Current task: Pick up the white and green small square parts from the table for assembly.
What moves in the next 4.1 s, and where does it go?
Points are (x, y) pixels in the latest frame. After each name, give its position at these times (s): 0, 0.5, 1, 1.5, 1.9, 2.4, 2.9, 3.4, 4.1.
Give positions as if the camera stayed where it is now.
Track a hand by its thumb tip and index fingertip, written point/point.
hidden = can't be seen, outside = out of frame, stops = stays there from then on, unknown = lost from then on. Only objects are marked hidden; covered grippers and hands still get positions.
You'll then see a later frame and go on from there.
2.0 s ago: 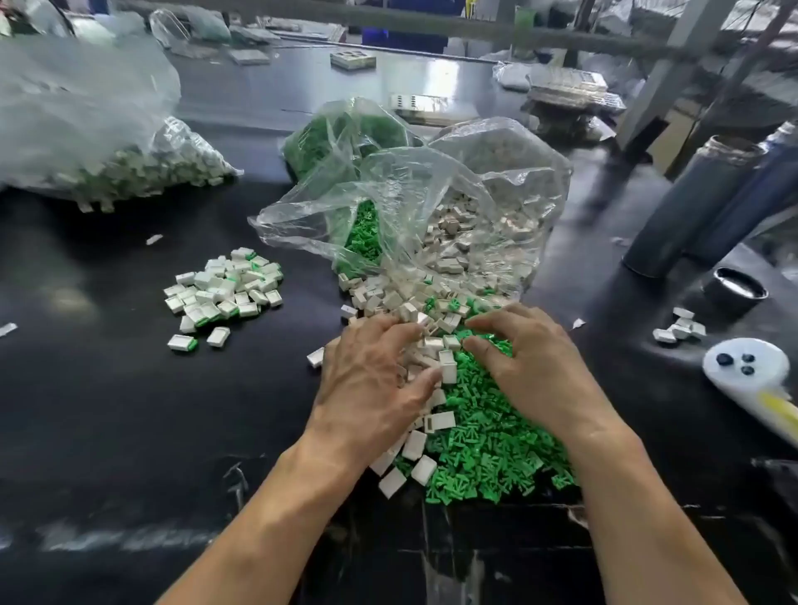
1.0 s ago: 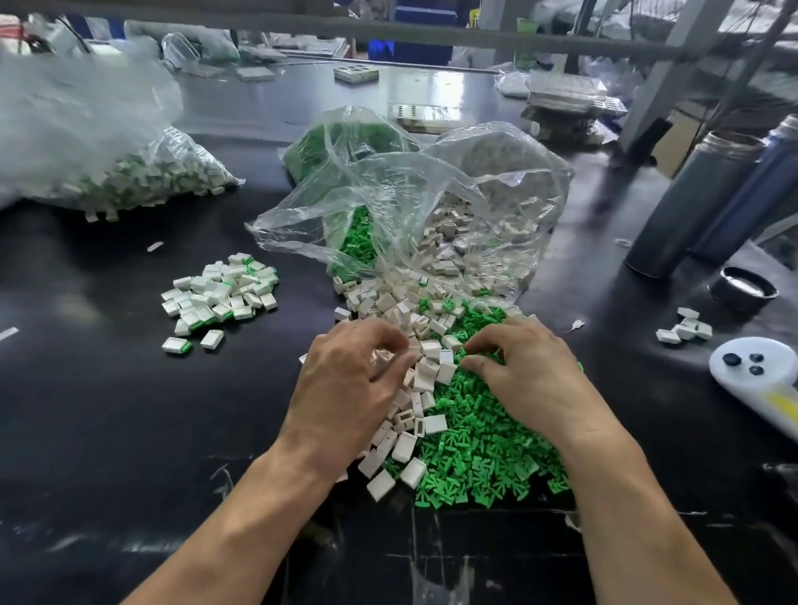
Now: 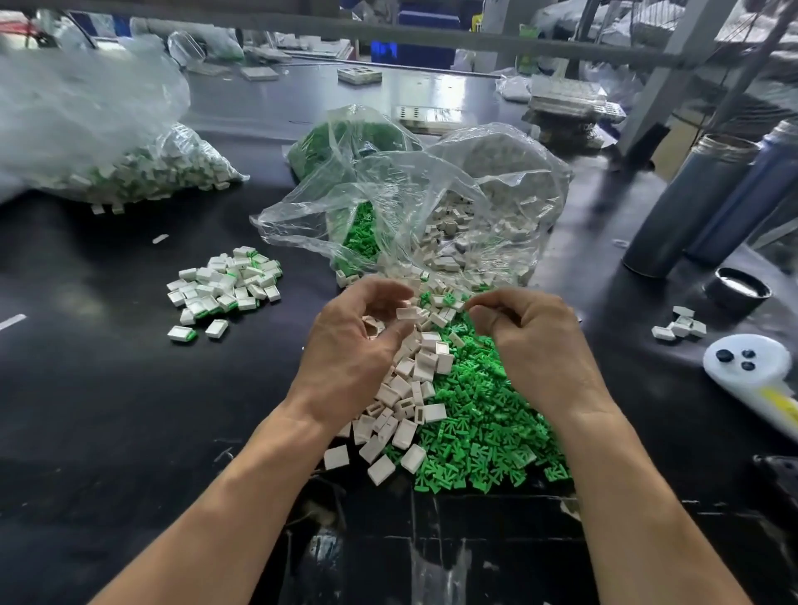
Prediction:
small green plastic clip: (468, 312) (428, 299) (429, 303) (427, 307) (439, 304) (438, 305) (432, 310) (431, 313) (426, 300)
left hand: (416, 323)/(414, 293) (410, 320)/(417, 297) (418, 319)/(418, 299) (420, 319)/(418, 302) (423, 322)/(420, 302) (423, 327)/(419, 306) (427, 329)/(420, 308) (430, 332)/(422, 311) (422, 319)/(416, 301)
right hand: (474, 308)/(464, 304) (439, 305)/(431, 288) (433, 316)/(434, 296) (423, 321)/(430, 306) (433, 316)/(433, 291) (443, 303)/(441, 294) (439, 308)/(439, 308) (438, 307)/(441, 308) (431, 311)/(430, 310)

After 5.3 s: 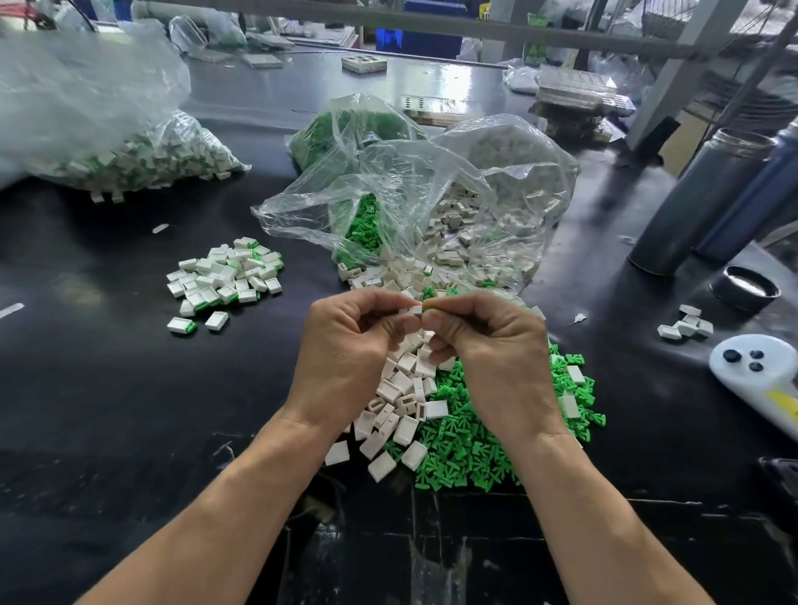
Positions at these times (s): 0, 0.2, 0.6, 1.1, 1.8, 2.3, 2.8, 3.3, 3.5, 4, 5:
small white plastic housing: (414, 309) (409, 301) (411, 309) (411, 308) (435, 307) (435, 310) (438, 309) (438, 307) (439, 305) (439, 305) (421, 294)
small green plastic clip: (424, 308) (423, 300) (425, 309) (422, 309) (443, 304) (442, 308) (444, 305) (445, 301) (446, 300) (446, 298) (431, 291)
left hand: (416, 320)/(421, 309) (412, 309)/(413, 299) (414, 317)/(415, 307) (416, 318)/(417, 308) (437, 312)/(434, 311) (434, 319)/(436, 320) (440, 316)/(443, 320) (444, 312)/(446, 315) (445, 311)/(446, 316) (444, 311)/(450, 314) (428, 299)/(425, 296)
right hand: (425, 318)/(426, 308) (433, 307)/(428, 296) (429, 318)/(427, 309) (431, 321)/(424, 313) (456, 275)/(398, 331) (451, 279)/(423, 349) (454, 283)/(423, 342) (455, 283)/(403, 322) (456, 283)/(397, 314) (456, 281)/(394, 315) (476, 269)/(435, 323)

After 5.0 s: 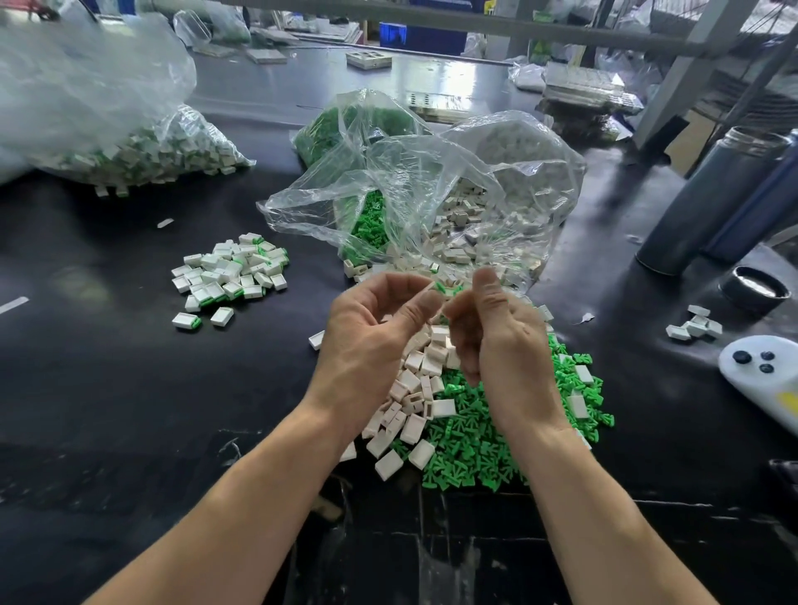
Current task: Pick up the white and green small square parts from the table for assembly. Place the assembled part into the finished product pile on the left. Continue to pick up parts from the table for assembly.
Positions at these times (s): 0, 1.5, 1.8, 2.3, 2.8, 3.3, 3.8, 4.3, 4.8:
small white plastic housing: (433, 291) (289, 281) stops
small white plastic housing: hidden hidden (387, 330) (398, 316) (410, 300) (419, 302) (422, 303) (419, 306) (417, 308)
left hand: (437, 296)/(434, 293) (397, 306)/(397, 283) (419, 342)/(408, 320) (410, 315)/(402, 314) (411, 309)/(412, 282) (418, 310)/(418, 291) (425, 311)/(425, 294) (423, 313)/(423, 296) (418, 316)/(421, 305)
right hand: (486, 267)/(444, 320) (474, 316)/(474, 315) (462, 327)/(468, 319) (464, 333)/(466, 331) (476, 326)/(477, 327) (441, 304)/(441, 288) (437, 312)/(438, 295) (436, 308)/(439, 301) (435, 319)/(432, 311)

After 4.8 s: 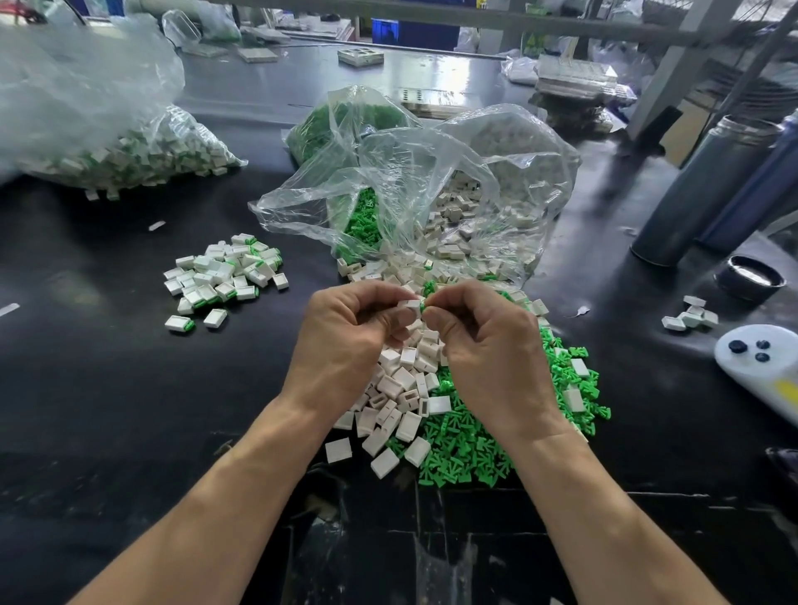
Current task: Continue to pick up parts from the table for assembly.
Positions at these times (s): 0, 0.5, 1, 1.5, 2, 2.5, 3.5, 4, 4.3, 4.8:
small white plastic housing: (410, 306) (410, 310) (411, 316) (402, 296) (408, 300) (411, 301) (415, 306) (442, 306) stops
small green plastic clip: (421, 306) (422, 309) (427, 302) (432, 294) (423, 296) (423, 300) (425, 305) (451, 305) stops
left hand: (411, 313)/(414, 302) (405, 320)/(419, 312) (397, 324)/(416, 316) (402, 304)/(409, 290) (409, 307)/(415, 298) (413, 310)/(418, 298) (411, 317)/(418, 308) (439, 311)/(440, 309) stops
right hand: (428, 317)/(425, 308) (429, 317)/(427, 313) (430, 319)/(427, 315) (439, 299)/(440, 292) (427, 307)/(431, 296) (427, 306)/(425, 300) (431, 318)/(426, 310) (467, 263)/(415, 341) (463, 263)/(413, 334) (464, 259)/(421, 334)

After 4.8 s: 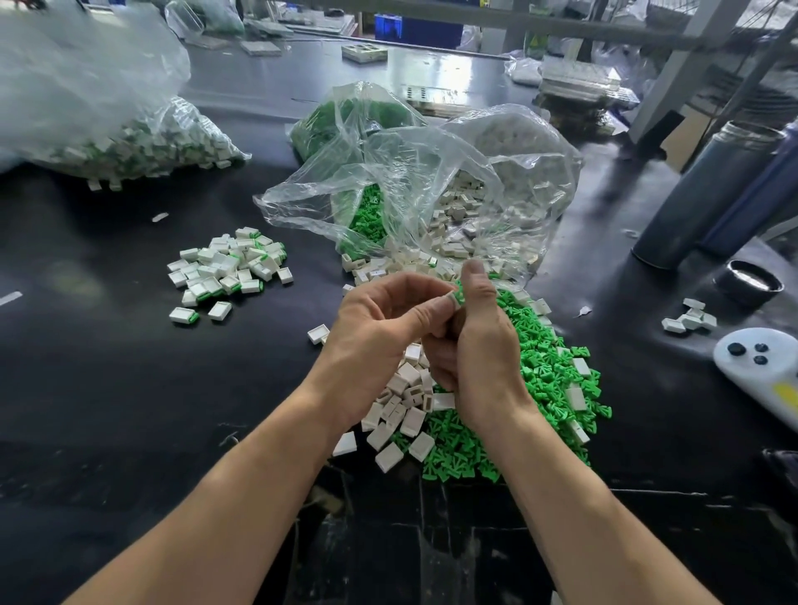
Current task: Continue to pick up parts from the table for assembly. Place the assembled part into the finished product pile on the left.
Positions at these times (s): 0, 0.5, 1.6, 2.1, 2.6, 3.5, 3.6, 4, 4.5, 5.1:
small white plastic housing: (451, 299) (457, 298) (457, 298) (457, 295) (428, 286) (352, 290) (316, 287) (271, 295) stops
small green plastic clip: (459, 296) (462, 296) hidden (461, 290) (434, 283) (329, 284) (320, 284) hidden hidden hidden
small white plastic housing: (318, 334) (318, 334) (318, 334) (318, 334) (318, 334) (318, 334) (318, 334) (318, 334) (324, 332) (383, 301)
left hand: (446, 305)/(452, 302) (456, 304)/(455, 295) (458, 305)/(455, 303) (458, 302)/(456, 300) (436, 291)/(430, 283) (358, 287)/(349, 275) (318, 278)/(310, 271) (273, 292)/(263, 285) (328, 338)/(325, 330) (389, 306)/(379, 299)
right hand: (472, 256)/(429, 329) (470, 264)/(415, 306) (472, 279)/(418, 314) (473, 267)/(412, 301) (443, 285)/(437, 282) (461, 286)/(458, 305) (465, 287)/(462, 308) (491, 294)/(491, 305) (496, 311)/(496, 314) (476, 307)/(479, 312)

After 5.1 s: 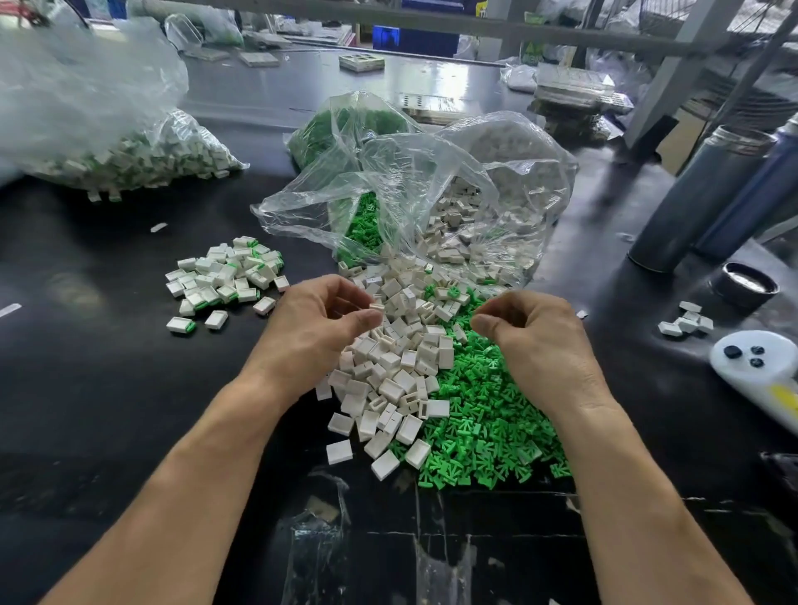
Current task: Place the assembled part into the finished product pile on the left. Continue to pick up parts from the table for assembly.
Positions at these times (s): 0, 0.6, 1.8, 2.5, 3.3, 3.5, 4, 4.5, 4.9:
small white plastic housing: (375, 309) (424, 314) (418, 308) (411, 300) (417, 307) (418, 311) (421, 296) (445, 310) (448, 313)
small green plastic clip: hidden (438, 305) (429, 304) (429, 296) (428, 304) (429, 308) (437, 294) (454, 307) (456, 310)
left hand: (384, 313)/(374, 307) (426, 327)/(423, 313) (424, 313)/(421, 308) (418, 313)/(411, 291) (418, 316)/(419, 307) (416, 321)/(425, 309) (427, 302)/(424, 294) (447, 318)/(447, 315) (448, 320)/(448, 318)
right hand: (471, 314)/(474, 318) (445, 306)/(438, 296) (436, 305)/(433, 305) (432, 301)/(434, 287) (429, 315)/(430, 312) (429, 320)/(427, 316) (481, 263)/(427, 311) (461, 276)/(426, 341) (465, 281)/(408, 322)

